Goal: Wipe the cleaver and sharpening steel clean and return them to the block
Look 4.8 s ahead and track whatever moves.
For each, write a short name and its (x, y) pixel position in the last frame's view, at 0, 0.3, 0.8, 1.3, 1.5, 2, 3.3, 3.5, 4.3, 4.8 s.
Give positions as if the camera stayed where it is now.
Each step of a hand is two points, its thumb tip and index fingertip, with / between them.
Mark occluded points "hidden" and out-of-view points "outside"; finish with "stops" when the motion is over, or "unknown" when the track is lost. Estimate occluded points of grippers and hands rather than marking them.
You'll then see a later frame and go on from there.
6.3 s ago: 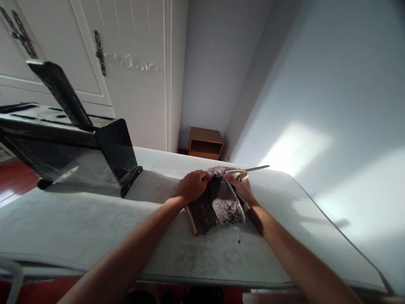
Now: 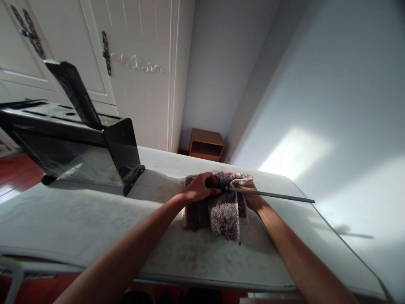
black-handled sharpening steel: (253, 193) (253, 192) (252, 191) (253, 188) (254, 183) (251, 177) (242, 170) (244, 174) (248, 179) (251, 181)
left hand: (219, 192)/(216, 185) (218, 191)/(215, 183) (219, 190)/(214, 184) (219, 188)/(214, 181) (219, 186)/(216, 179) (220, 183)/(217, 179) (214, 178)/(217, 171) (213, 180)/(218, 171) (214, 186)/(213, 181) (218, 185)/(220, 185)

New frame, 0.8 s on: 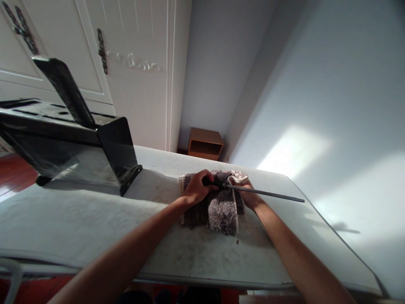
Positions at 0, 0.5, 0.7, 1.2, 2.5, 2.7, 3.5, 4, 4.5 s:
black-handled sharpening steel: (250, 190) (251, 187) (251, 181) (248, 175) (240, 168) (242, 173) (245, 177) (248, 179) (247, 181)
left hand: (216, 189)/(211, 183) (217, 187)/(212, 180) (217, 185)/(214, 177) (217, 182)/(215, 178) (212, 177)/(215, 169) (211, 179)/(216, 170) (212, 185)/(211, 180) (215, 184)/(217, 184) (211, 186)/(214, 184)

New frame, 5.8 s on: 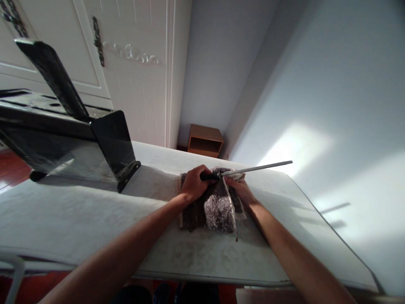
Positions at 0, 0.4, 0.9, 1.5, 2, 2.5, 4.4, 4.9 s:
black-handled sharpening steel: (244, 171) (228, 154) (246, 170) (242, 166) (229, 155) (216, 153) (251, 161) (248, 161)
brown-grey cleaning cloth: (214, 203) (214, 200) (214, 201) (213, 203) (214, 201) (216, 201) (226, 195) (225, 204)
left hand: (215, 181)/(211, 177) (212, 172)/(211, 170) (216, 180)/(216, 174) (215, 175)/(215, 176) (211, 168)/(209, 178) (209, 168)/(212, 175) (220, 180)/(223, 174) (222, 190)/(224, 181)
right hand: (224, 178)/(222, 174) (225, 178)/(222, 173) (230, 175)/(226, 178) (229, 178)/(224, 177) (229, 172)/(220, 174) (232, 168)/(223, 173) (240, 164)/(240, 173) (234, 167)/(237, 174)

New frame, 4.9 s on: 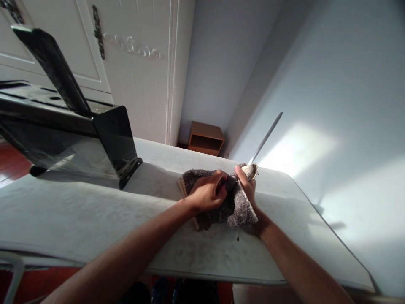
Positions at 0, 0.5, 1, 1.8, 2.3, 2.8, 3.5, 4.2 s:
black-handled sharpening steel: (251, 160) (251, 162) (250, 160) (247, 156) (244, 159) (239, 161) (234, 162) (223, 157)
brown-grey cleaning cloth: (227, 203) (225, 198) (220, 197) (223, 201) (223, 201) (220, 205) (220, 206) (220, 202)
left hand: (224, 189)/(227, 180) (226, 189)/(218, 167) (221, 187)/(216, 166) (227, 184)/(226, 171) (228, 184)/(227, 177) (219, 182)/(220, 184) (218, 180)/(219, 181) (211, 174)/(210, 179)
right hand: (237, 167)/(240, 174) (237, 170)/(233, 172) (235, 171)/(230, 160) (240, 167)/(233, 162) (236, 169)/(233, 168) (228, 179)/(227, 175) (228, 179)/(226, 176) (230, 174)/(230, 170)

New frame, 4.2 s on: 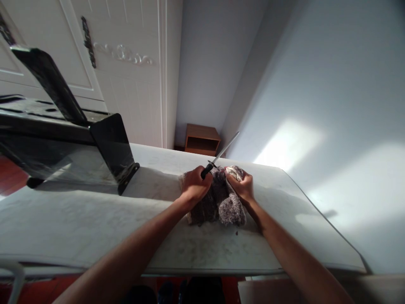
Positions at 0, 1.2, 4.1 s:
black-handled sharpening steel: (218, 156) (214, 160) outside
brown-grey cleaning cloth: (218, 200) (214, 193) hidden
left hand: (208, 174)/(207, 178) (198, 166)/(192, 164) unknown
right hand: (226, 172)/(226, 169) (230, 168)/(232, 175) unknown

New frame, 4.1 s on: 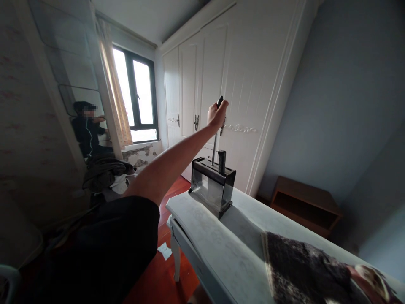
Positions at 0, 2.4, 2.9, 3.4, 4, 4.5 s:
black-handled sharpening steel: (216, 135) (214, 146) (214, 149) (215, 155) stops
brown-grey cleaning cloth: hidden hidden hidden (325, 288) (317, 282) (320, 276)
left hand: (228, 103)/(227, 107) (220, 146)/(217, 149) (219, 148)/(218, 152) (210, 145)/(209, 146) (266, 244)/(269, 245) (300, 303)/(303, 292)

